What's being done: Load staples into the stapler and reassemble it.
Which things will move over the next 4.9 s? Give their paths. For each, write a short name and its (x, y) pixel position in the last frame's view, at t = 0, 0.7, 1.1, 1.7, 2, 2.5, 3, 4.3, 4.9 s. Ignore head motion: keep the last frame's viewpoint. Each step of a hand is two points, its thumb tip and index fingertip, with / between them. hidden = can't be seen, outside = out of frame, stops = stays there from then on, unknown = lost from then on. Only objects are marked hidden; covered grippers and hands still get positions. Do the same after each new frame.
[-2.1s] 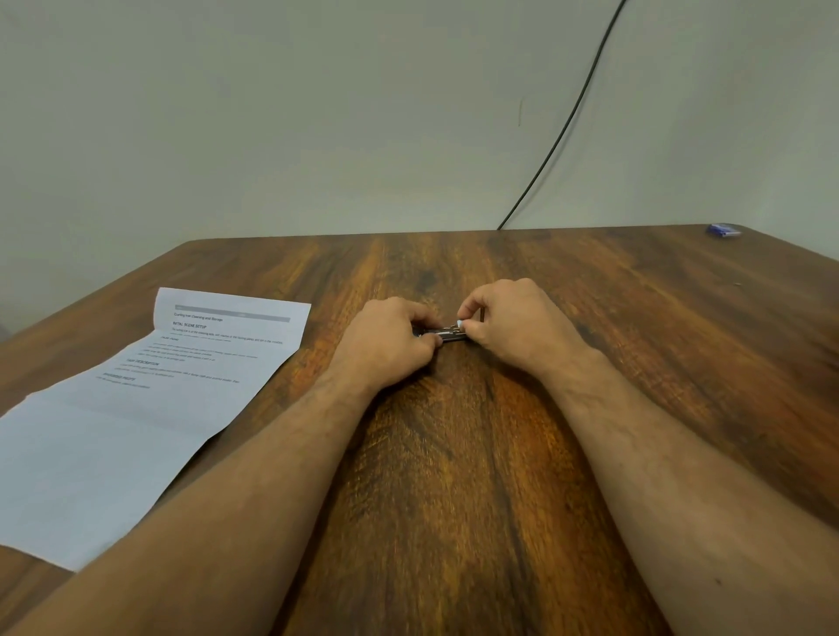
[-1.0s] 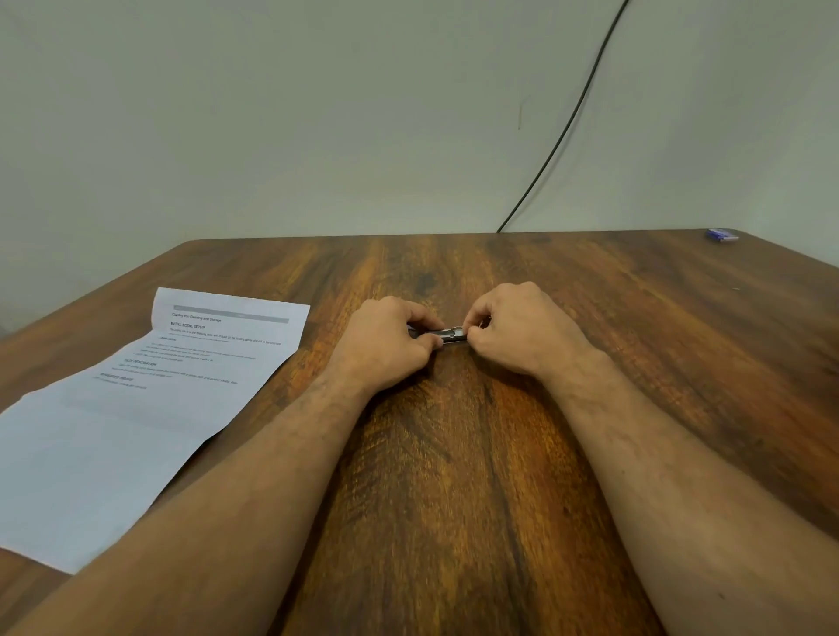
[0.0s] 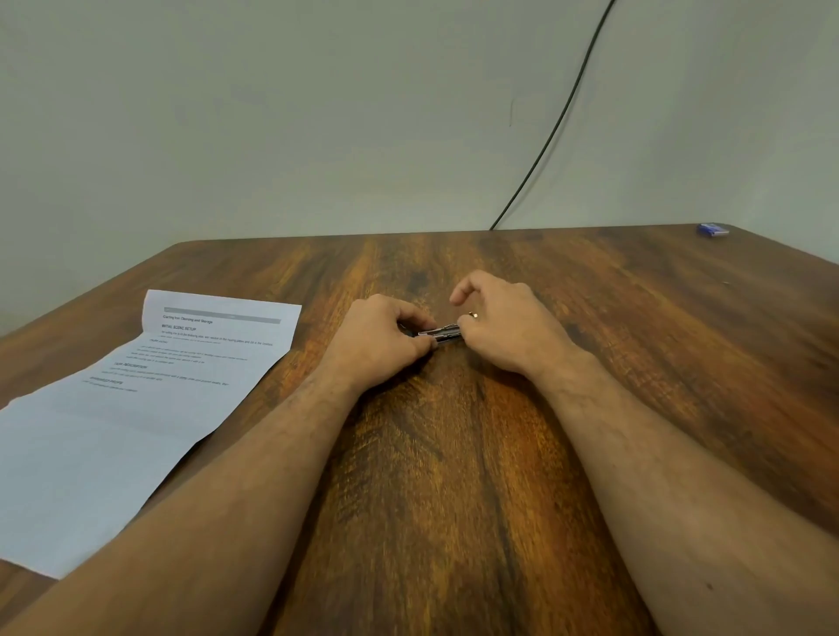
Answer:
small metal stapler with blue tips: (447, 332) (443, 334) (439, 337) (438, 337) (437, 335) (438, 336) (454, 325) (448, 286) (429, 308)
left hand: (430, 338)/(435, 324) (430, 339)/(435, 328) (429, 342)/(436, 329) (425, 344)/(437, 331) (424, 345)/(436, 331) (425, 345)/(434, 333) (427, 334)/(434, 321) (406, 302)/(407, 285) (427, 325)/(409, 300)
right hand: (466, 318)/(451, 308) (448, 325)/(435, 324) (447, 329)/(435, 326) (447, 329)/(438, 327) (446, 329)/(437, 327) (447, 334)/(434, 326) (484, 320)/(462, 318) (494, 266)/(506, 248) (430, 293)/(421, 271)

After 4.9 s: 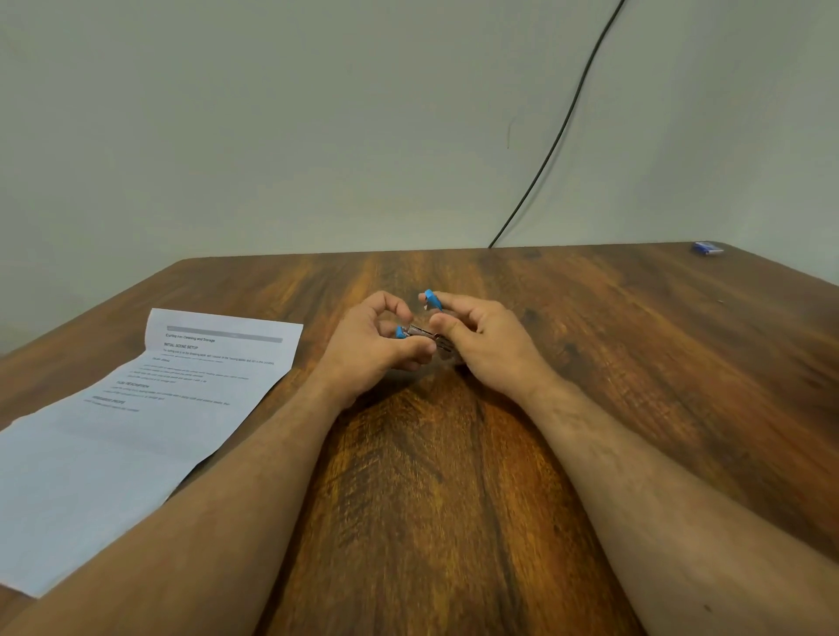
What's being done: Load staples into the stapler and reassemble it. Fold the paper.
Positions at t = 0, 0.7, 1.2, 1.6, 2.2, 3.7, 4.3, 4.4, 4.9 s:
small metal stapler with blue tips: (433, 330) (448, 328) (452, 320) (455, 322) (452, 350) (467, 356) stops
white printed paper sheet with colored scribbles on the back: (130, 437) (130, 437) (130, 437) (130, 437) (130, 437) (192, 421) (182, 427) (181, 427) (245, 390)
left hand: (430, 346)/(412, 321) (416, 339)/(401, 313) (419, 330)/(408, 316) (419, 333)/(408, 320) (408, 320)/(408, 321) (234, 353)/(234, 326) (212, 405)/(165, 389) (212, 400)/(149, 386) (221, 334)/(179, 371)
right hand: (432, 314)/(423, 293) (418, 341)/(438, 323) (418, 326)/(448, 330) (423, 330)/(454, 303) (443, 367)/(437, 336) (270, 407)/(261, 372) (199, 425)/(229, 401) (207, 422)/(235, 394) (308, 332)/(291, 319)

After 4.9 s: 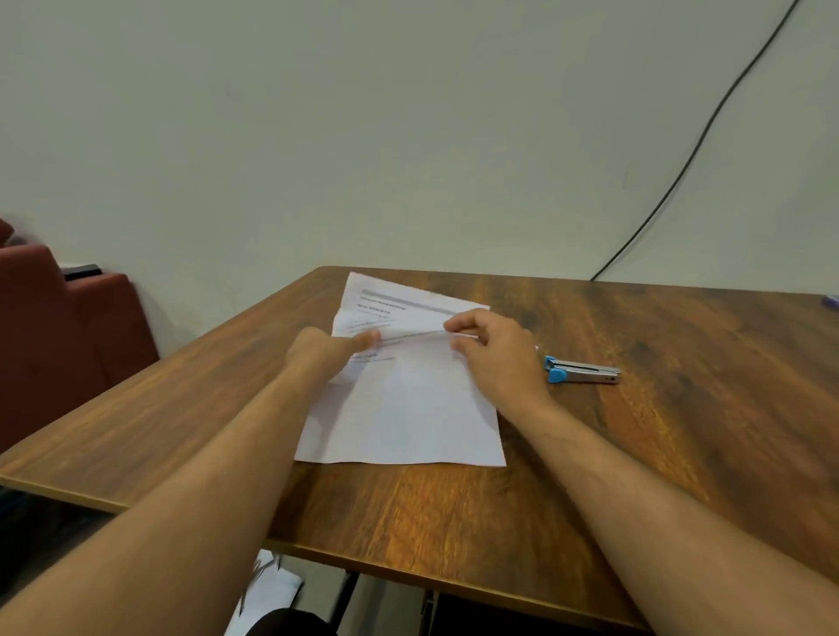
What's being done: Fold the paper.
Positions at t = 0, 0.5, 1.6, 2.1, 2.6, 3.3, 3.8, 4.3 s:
white printed paper sheet with colored scribbles on the back: (406, 374) (548, 364) (568, 388) (564, 405) (571, 408) (568, 391) (566, 402) (572, 415)
left hand: (387, 329)/(344, 354) (493, 329)/(493, 317) (501, 356)/(505, 335) (482, 333)/(505, 330) (499, 353)/(504, 330) (506, 354)/(503, 334) (519, 348)/(510, 336) (593, 349)/(580, 369)
right hand: (456, 335)/(445, 324) (604, 336)/(626, 319) (621, 357)/(609, 338) (614, 367)/(613, 350) (620, 354)/(603, 352) (615, 390)/(613, 336) (607, 383)/(597, 358) (600, 390)/(594, 364)

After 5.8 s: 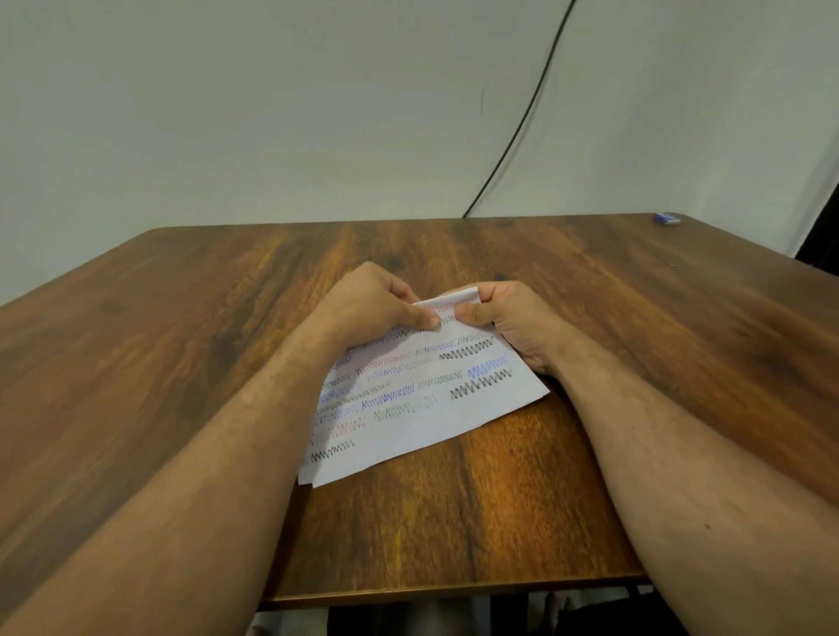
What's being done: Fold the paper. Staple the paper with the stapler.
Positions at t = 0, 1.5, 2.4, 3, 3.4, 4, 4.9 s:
small metal stapler with blue tips: hidden hidden hidden hidden hidden (440, 321) (428, 297)
white printed paper sheet with colored scribbles on the back: (413, 384) (421, 393) (418, 377) (411, 346) (407, 308) (393, 256) (381, 235)
left hand: (441, 325)/(427, 323) (439, 322)/(428, 328) (414, 323)/(403, 331) (359, 286)/(360, 299) (349, 295)/(357, 286) (347, 286)/(319, 256) (356, 281)/(354, 247)
right hand: (458, 316)/(440, 306) (458, 301)/(445, 307) (462, 297)/(453, 303) (479, 287)/(468, 287) (469, 281)/(464, 276) (494, 260)/(470, 276) (418, 315)/(425, 282)

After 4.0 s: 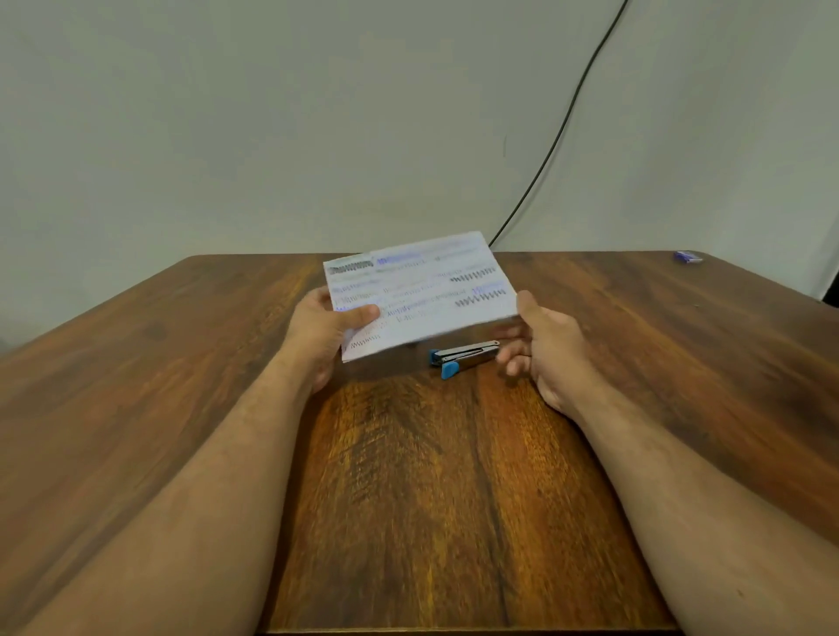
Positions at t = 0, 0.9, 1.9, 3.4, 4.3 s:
small metal stapler with blue tips: (465, 355) (456, 333) (421, 339) (421, 340) (461, 320)
white printed paper sheet with colored scribbles on the back: (421, 291) (412, 272) (428, 262) (437, 259) (437, 271)
left hand: (377, 319)/(351, 289) (386, 314)/(385, 283) (403, 306)/(388, 265) (407, 305)/(396, 265) (408, 316)/(396, 275)
right hand: (519, 298)/(496, 313) (445, 349)/(454, 319) (409, 298)/(400, 327) (408, 307)/(402, 334) (447, 289)/(443, 302)

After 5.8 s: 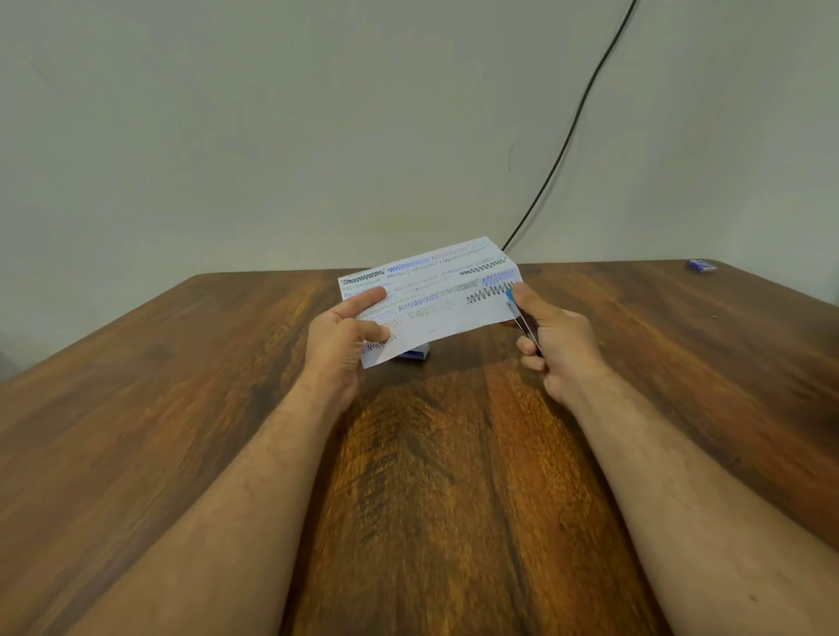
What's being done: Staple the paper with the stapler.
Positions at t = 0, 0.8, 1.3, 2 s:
small metal stapler with blue tips: (522, 319) (521, 315) (524, 310) (464, 344)
white printed paper sheet with colored scribbles on the back: (430, 296) (442, 297) (436, 331) (294, 405)
left hand: (392, 341)/(390, 292) (400, 341)/(396, 294) (428, 325)/(360, 251) (409, 378)/(391, 319)
right hand: (512, 288)/(505, 306) (518, 285)/(509, 302) (482, 333)/(490, 318) (455, 339)/(454, 340)

